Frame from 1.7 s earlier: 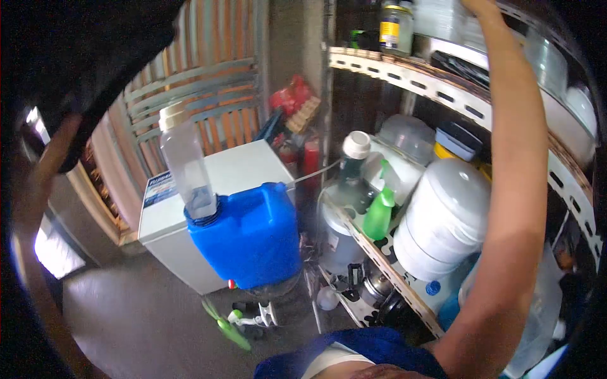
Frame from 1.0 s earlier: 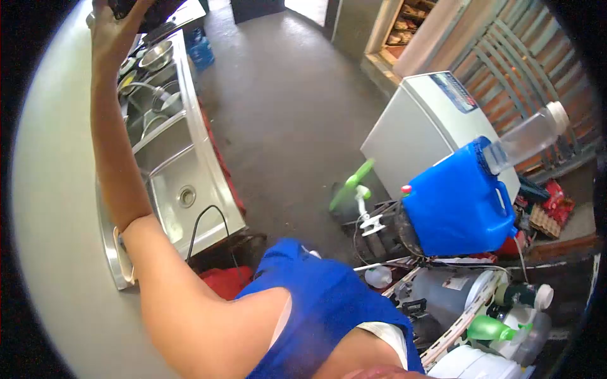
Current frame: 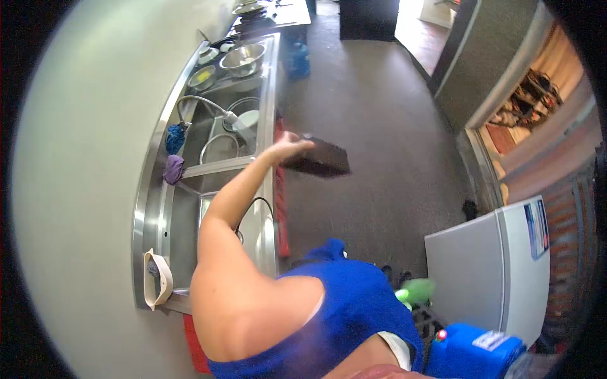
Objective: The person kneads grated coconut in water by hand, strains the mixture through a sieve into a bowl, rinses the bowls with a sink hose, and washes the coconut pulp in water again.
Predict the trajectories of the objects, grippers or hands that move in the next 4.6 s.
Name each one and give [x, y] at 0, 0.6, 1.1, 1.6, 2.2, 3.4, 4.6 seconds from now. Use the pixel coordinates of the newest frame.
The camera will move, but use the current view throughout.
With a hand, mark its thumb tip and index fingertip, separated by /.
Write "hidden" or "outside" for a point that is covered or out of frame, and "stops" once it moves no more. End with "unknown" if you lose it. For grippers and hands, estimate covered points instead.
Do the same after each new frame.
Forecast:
black rectangular plastic container: [318, 156] [318, 145] [315, 107] [249, 77] [236, 79] [245, 68] [245, 68]
steel bowl of coconut pulp: [243, 60] [243, 60] [243, 60] [243, 60] [254, 50] [261, 44] [261, 44]
left hand: [312, 143]/[294, 135] [315, 126]/[297, 126] [291, 93]/[298, 103] [235, 75]/[246, 68] [225, 78]/[236, 75] [239, 106]/[238, 110] [246, 136]/[247, 140]

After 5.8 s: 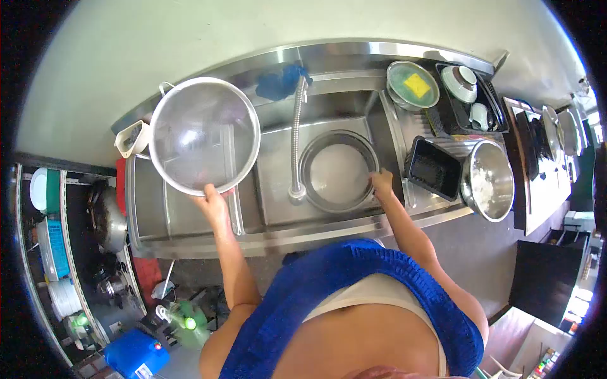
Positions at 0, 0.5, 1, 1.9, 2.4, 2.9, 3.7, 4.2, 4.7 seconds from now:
round mesh sieve: [204, 136] [216, 93] [356, 82] [459, 135] [461, 146] [455, 155] [453, 158] [449, 167] [447, 168]
dark rice cooker pot: [339, 171] [364, 183] [461, 145] [520, 121] [523, 124] [514, 129] [509, 134] [505, 140] [503, 142]
left hand: [210, 181]/[195, 174] [232, 175]/[191, 159] [344, 134]/[306, 98] [443, 132]/[439, 109] [445, 139]/[440, 116] [439, 149]/[435, 130] [436, 150]/[434, 129] [433, 158]/[430, 134] [429, 161]/[426, 138]
right hand: [371, 172]/[371, 168] [410, 183]/[407, 177] [516, 170]/[514, 159] [554, 151]/[554, 144] [557, 152]/[557, 146] [548, 153]/[549, 148] [543, 159]/[545, 153] [541, 164]/[542, 162] [538, 166]/[539, 166]

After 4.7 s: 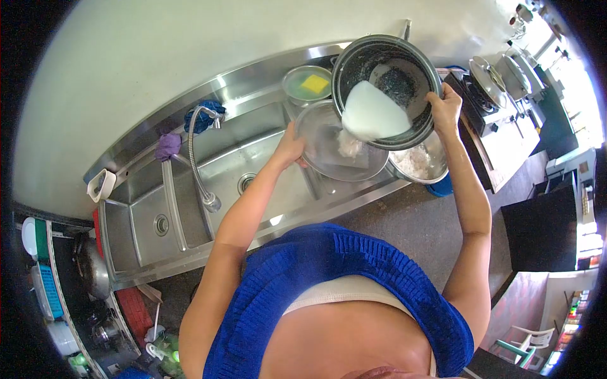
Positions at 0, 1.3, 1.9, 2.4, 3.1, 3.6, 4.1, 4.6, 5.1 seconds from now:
dark rice cooker pot: [386, 92] [378, 100] [376, 98] [370, 99] [367, 98] [403, 82] [432, 90] [400, 74] [248, 101]
right hand: [428, 92]/[429, 92] [417, 102]/[420, 102] [417, 105]/[422, 103] [411, 111]/[417, 110] [408, 135]/[415, 133] [451, 108]/[457, 112] [470, 115]/[472, 113] [456, 97]/[448, 93] [263, 87]/[266, 83]

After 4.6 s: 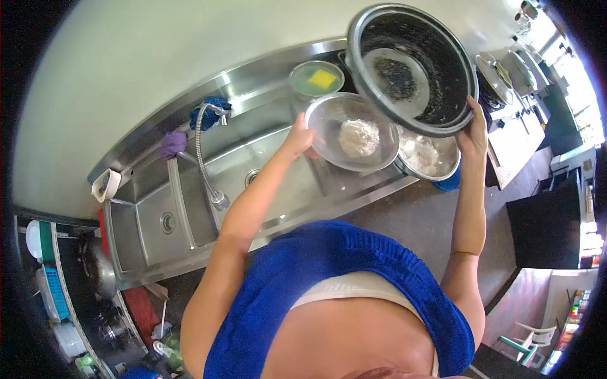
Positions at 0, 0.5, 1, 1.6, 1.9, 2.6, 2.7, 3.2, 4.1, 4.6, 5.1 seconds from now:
round mesh sieve: [352, 132] [355, 137] [359, 137] [361, 141] [360, 142] [390, 105] [416, 99] [428, 139] [437, 108] [285, 98] [264, 182]
dark rice cooker pot: [412, 70] [259, 98] [257, 161] [269, 182] stops
left hand: [315, 129]/[313, 112] [317, 130]/[313, 114] [321, 136]/[312, 127] [324, 151]/[312, 133] [325, 148]/[308, 133] [362, 100]/[357, 75] [398, 94]/[403, 68] [440, 135]/[461, 140] [419, 97]/[443, 83] [273, 128]/[267, 116] [244, 196]/[236, 188]
right hand: [468, 96]/[460, 90] [273, 83]/[275, 79] [248, 139]/[253, 135] [250, 159]/[253, 157] [254, 158]/[257, 155] [483, 149]/[483, 144] [479, 161]/[481, 156] [454, 171]/[469, 168] [465, 145]/[487, 136] [393, 156]/[397, 153] [381, 165]/[384, 164]

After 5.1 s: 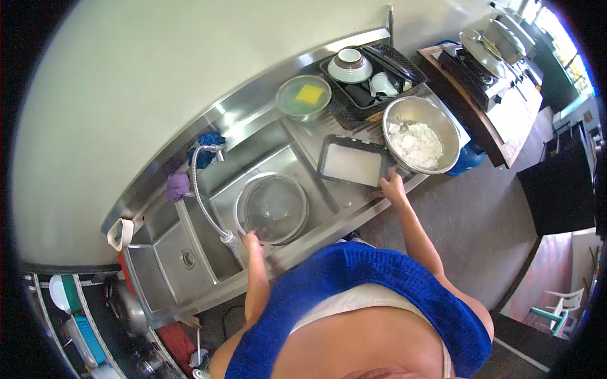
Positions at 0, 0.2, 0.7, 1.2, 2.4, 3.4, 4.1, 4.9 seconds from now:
black rectangular plastic container: [353, 163] [357, 171] [363, 177] [370, 186] [525, 173] [515, 117] [511, 113] [511, 113]
left hand: [254, 228]/[246, 221] [252, 230]/[240, 223] [289, 205]/[277, 193] [340, 182]/[333, 179] [522, 158]/[519, 155] [510, 104]/[507, 99] [486, 180]/[480, 178] [357, 319]/[341, 322]
right hand: [382, 176]/[385, 174] [384, 185]/[385, 180] [389, 195]/[395, 191] [399, 206]/[407, 199] [535, 194]/[537, 196] [526, 129]/[527, 130] [513, 141]/[510, 143] [407, 228]/[401, 231]

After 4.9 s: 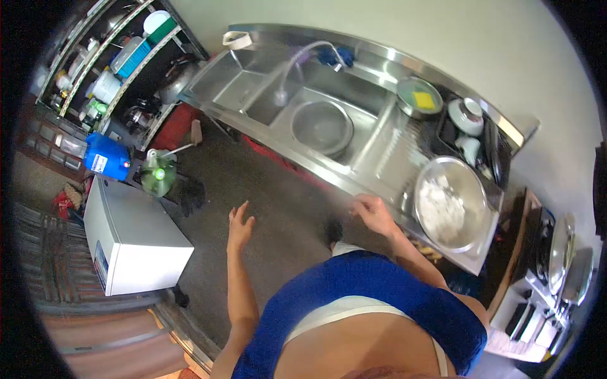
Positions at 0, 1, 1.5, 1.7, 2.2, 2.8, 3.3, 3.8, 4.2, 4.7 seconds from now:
steel bowl of coconut pulp: [451, 204] [451, 204] [451, 204] [451, 204] [451, 204] [451, 204] [451, 204] [451, 204] [451, 202] [409, 190]
purple cloth: [302, 56] [299, 53] [315, 6] [367, 47] [428, 157] [384, 114] [405, 138] [428, 156] [419, 152] [419, 152]
left hand: [252, 214]/[246, 201] [299, 56]/[304, 50] outside [353, 17]/[357, 17] [424, 160]/[437, 151] [389, 108]/[391, 100] [411, 130]/[412, 124] [421, 142]/[426, 134] [370, 122]/[375, 109] [300, 122]/[297, 116]
right hand: [354, 201]/[348, 200] [335, 139]/[340, 140] [360, 169]/[363, 169] [376, 182]/[379, 181] [404, 228]/[404, 225] [419, 225]/[416, 222] [429, 224]/[433, 221] [441, 239]/[438, 244] [434, 229]/[432, 226] [395, 222]/[395, 223]

